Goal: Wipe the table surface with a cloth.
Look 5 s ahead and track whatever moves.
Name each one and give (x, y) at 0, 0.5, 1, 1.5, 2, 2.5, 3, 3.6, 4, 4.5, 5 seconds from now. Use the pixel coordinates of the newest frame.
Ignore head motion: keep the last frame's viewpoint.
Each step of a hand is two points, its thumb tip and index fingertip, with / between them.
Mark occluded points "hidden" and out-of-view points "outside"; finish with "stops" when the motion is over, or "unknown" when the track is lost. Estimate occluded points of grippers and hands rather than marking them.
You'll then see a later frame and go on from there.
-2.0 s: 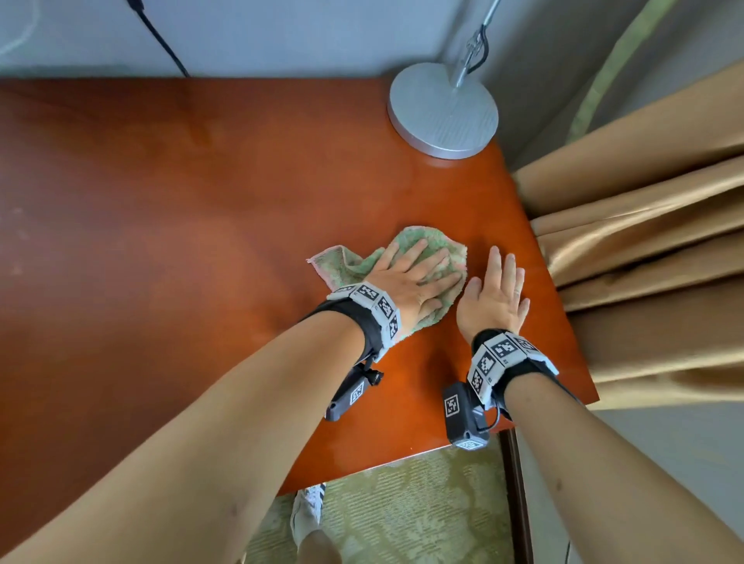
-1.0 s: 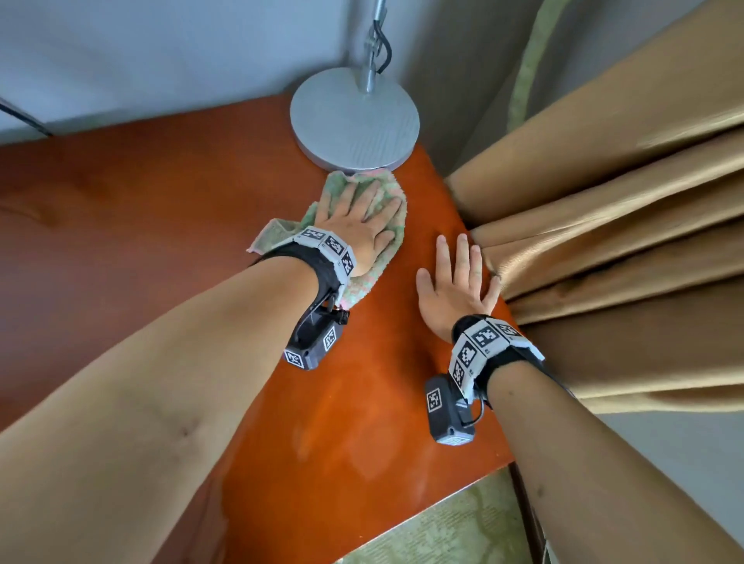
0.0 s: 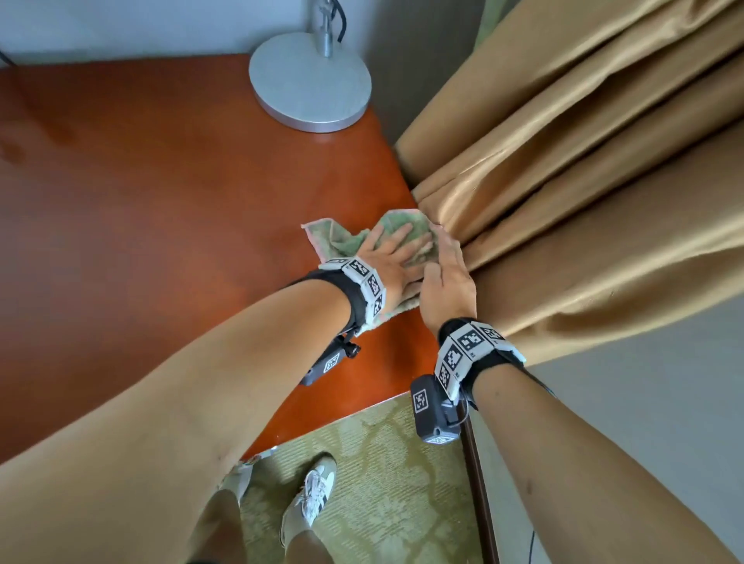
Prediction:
green and pink cloth: (389, 254) (303, 267) (276, 291) (384, 327) (195, 325) (86, 388) (61, 399) outside outside outside outside
left hand: (423, 293)/(439, 261) (345, 278)/(353, 242) (322, 298)/(328, 260) (425, 358)/(441, 323) (240, 329)/(244, 285) (122, 470)/(115, 330) (111, 477)/(96, 339) outside (3, 536)/outside outside outside
right hand: (436, 265)/(439, 226) (392, 284)/(409, 252) (391, 272)/(400, 236) (458, 322)/(465, 288) (328, 302)/(345, 263) (241, 328)/(263, 283) (186, 348)/(212, 300) (97, 383)/(129, 326) (72, 412)/(101, 350) outside outside

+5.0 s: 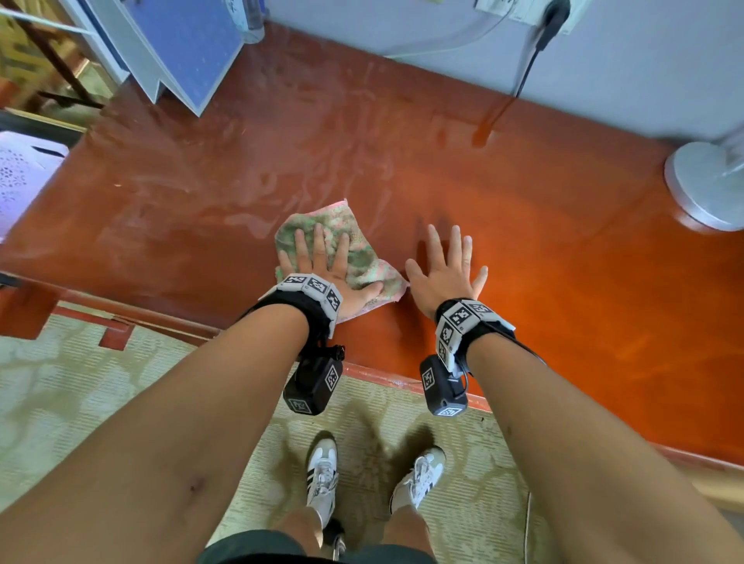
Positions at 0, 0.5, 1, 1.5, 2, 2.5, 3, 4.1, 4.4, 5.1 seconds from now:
green and pink cloth: (331, 256) (365, 198) (386, 149) (390, 111) (375, 78) (406, 85) (409, 83) (327, 70) (308, 55) (331, 54)
left hand: (384, 279)/(342, 231) (399, 214)/(378, 179) (416, 166)/(397, 134) (426, 128)/(404, 98) (415, 88)/(379, 60) (439, 105)/(422, 75) (443, 96)/(426, 67) (359, 88)/(335, 58) (341, 69)/(317, 37) (361, 65)/(341, 34)
right hand: (412, 262)/(431, 227) (433, 222)/(448, 195) (451, 163)/(457, 141) (438, 144)/(446, 129) (437, 147)/(446, 128) (437, 146)/(447, 127) (437, 146)/(447, 128) (397, 90)/(414, 63) (358, 98)/(375, 78) (363, 99)/(383, 74)

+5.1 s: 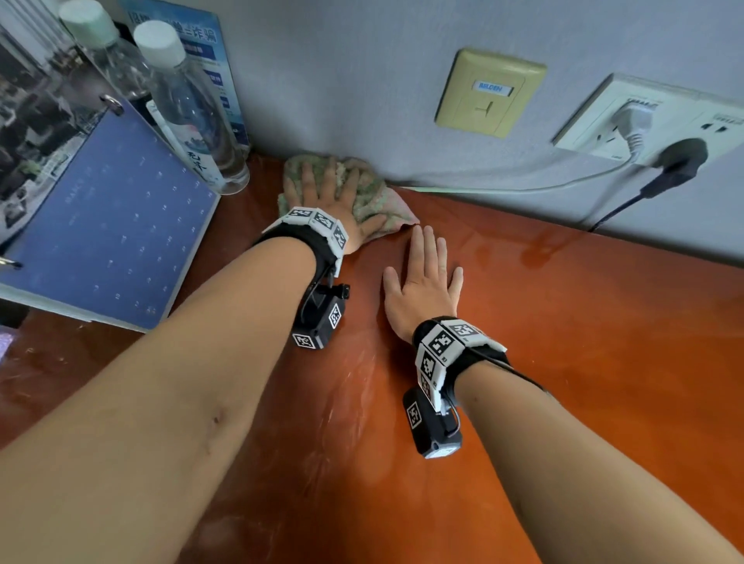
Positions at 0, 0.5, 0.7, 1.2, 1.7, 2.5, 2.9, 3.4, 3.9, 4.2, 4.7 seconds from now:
green and pink cloth: (343, 198) (379, 223) (325, 230) (260, 249) (276, 241) (314, 190) (325, 187) (343, 216) (263, 270) (250, 299) (345, 358)
left hand: (387, 214)/(356, 166) (420, 247)/(403, 198) (363, 257)/(346, 206) (300, 274)/(255, 218) (315, 264)/(281, 209) (345, 192)/(287, 153) (352, 190)/(309, 164) (378, 232)/(364, 188) (304, 300)/(274, 240) (298, 327)/(258, 269) (400, 397)/(380, 322)
right hand: (393, 267)/(418, 226) (432, 277)/(468, 243) (429, 279)/(462, 249) (390, 291)/(418, 255) (389, 291)/(417, 256) (389, 292)/(418, 255) (388, 291)/(418, 254) (390, 290)/(420, 252) (413, 314)/(429, 266) (402, 351)/(429, 304) (407, 347)/(426, 304)

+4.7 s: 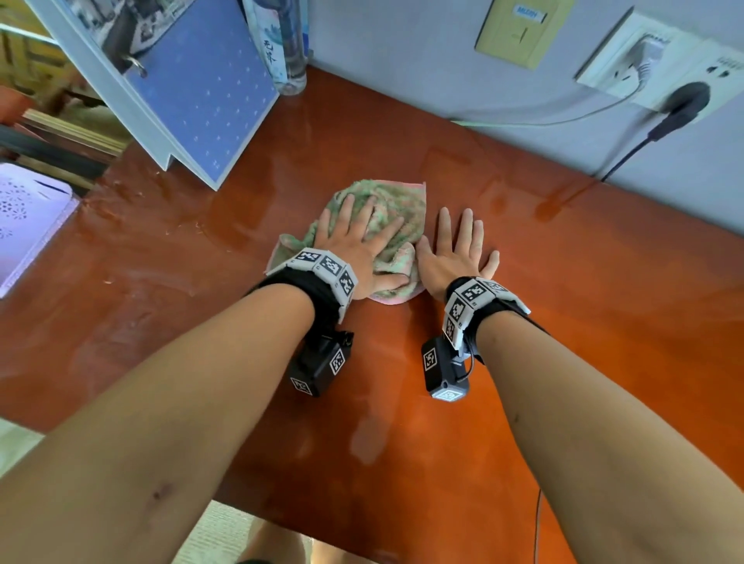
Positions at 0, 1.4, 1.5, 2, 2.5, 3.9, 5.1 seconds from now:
green and pink cloth: (366, 238) (313, 294) (334, 314) (296, 305) (197, 258) (147, 198) (187, 224)
left hand: (408, 276)/(400, 214) (341, 360)/(354, 273) (362, 381)/(380, 296) (328, 369)/(330, 278) (240, 314)/(222, 225) (174, 226)/(153, 150) (221, 249)/(212, 184)
right hand: (420, 238)/(442, 211) (385, 334)/(420, 301) (389, 343)/(420, 310) (385, 342)/(419, 312) (345, 329)/(396, 282) (234, 291)/(300, 265) (236, 291)/(302, 266)

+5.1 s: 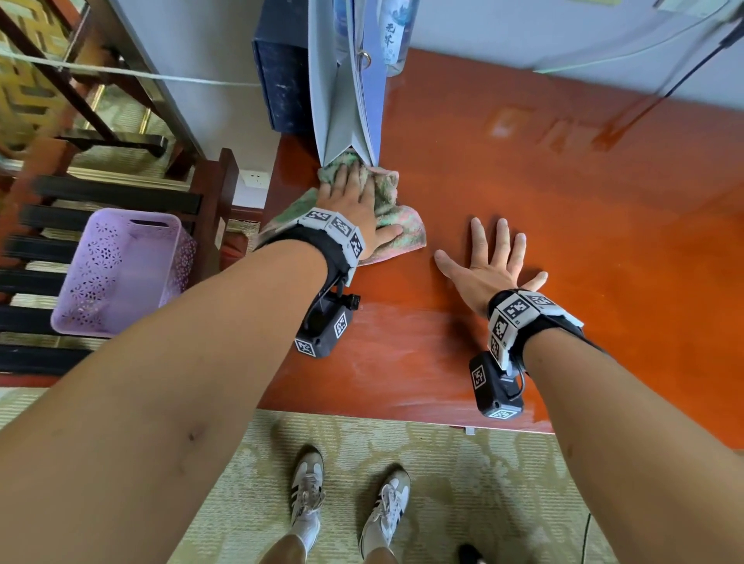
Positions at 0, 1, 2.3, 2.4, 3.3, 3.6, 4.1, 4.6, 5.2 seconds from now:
green and pink cloth: (355, 212) (356, 235) (439, 315) (463, 318) (513, 368) (424, 357) (304, 347) (278, 347) (326, 367)
left hand: (400, 225)/(366, 170) (410, 262)/(388, 198) (518, 338)/(469, 267) (538, 345)/(494, 273) (571, 440)/(549, 327) (485, 426)/(462, 313) (367, 405)/(337, 295) (286, 403)/(290, 305) (319, 333)/(327, 313)
right hand: (433, 256)/(470, 224) (433, 257)/(470, 225) (545, 288)/(551, 252) (566, 299)/(573, 263) (564, 352)/(583, 311) (512, 352)/(533, 312) (392, 336)/(410, 289) (325, 362)/(337, 306) (312, 387)/(317, 296)

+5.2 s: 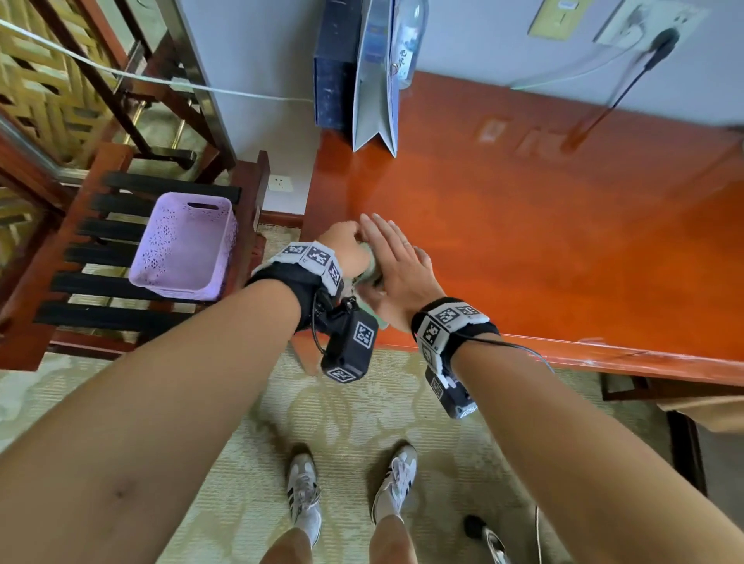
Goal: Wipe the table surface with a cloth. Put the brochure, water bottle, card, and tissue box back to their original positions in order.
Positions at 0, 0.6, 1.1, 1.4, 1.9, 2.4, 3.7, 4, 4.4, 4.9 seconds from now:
green and pink cloth: (367, 273) (428, 277) (521, 287) (608, 312) (687, 327) (635, 296) (286, 205) (204, 208) (156, 231) hidden
left hand: (362, 249)/(366, 241) (362, 289)/(371, 230) (423, 293)/(439, 230) (524, 315)/(536, 256) (607, 312)/(607, 261) (590, 294)/(601, 248) (273, 200)/(267, 200) (197, 182)/(221, 198) (168, 229)/(165, 223) (193, 121)/(199, 119)
right hand: (359, 283)/(365, 215) (394, 282)/(396, 233) (482, 286)/(483, 257) (571, 305)/(574, 279) (654, 311)/(660, 290) (592, 279)/(605, 256) (277, 209)/(271, 186) (191, 217)/(193, 194) (187, 228)/(195, 202) (251, 159)/(245, 155)

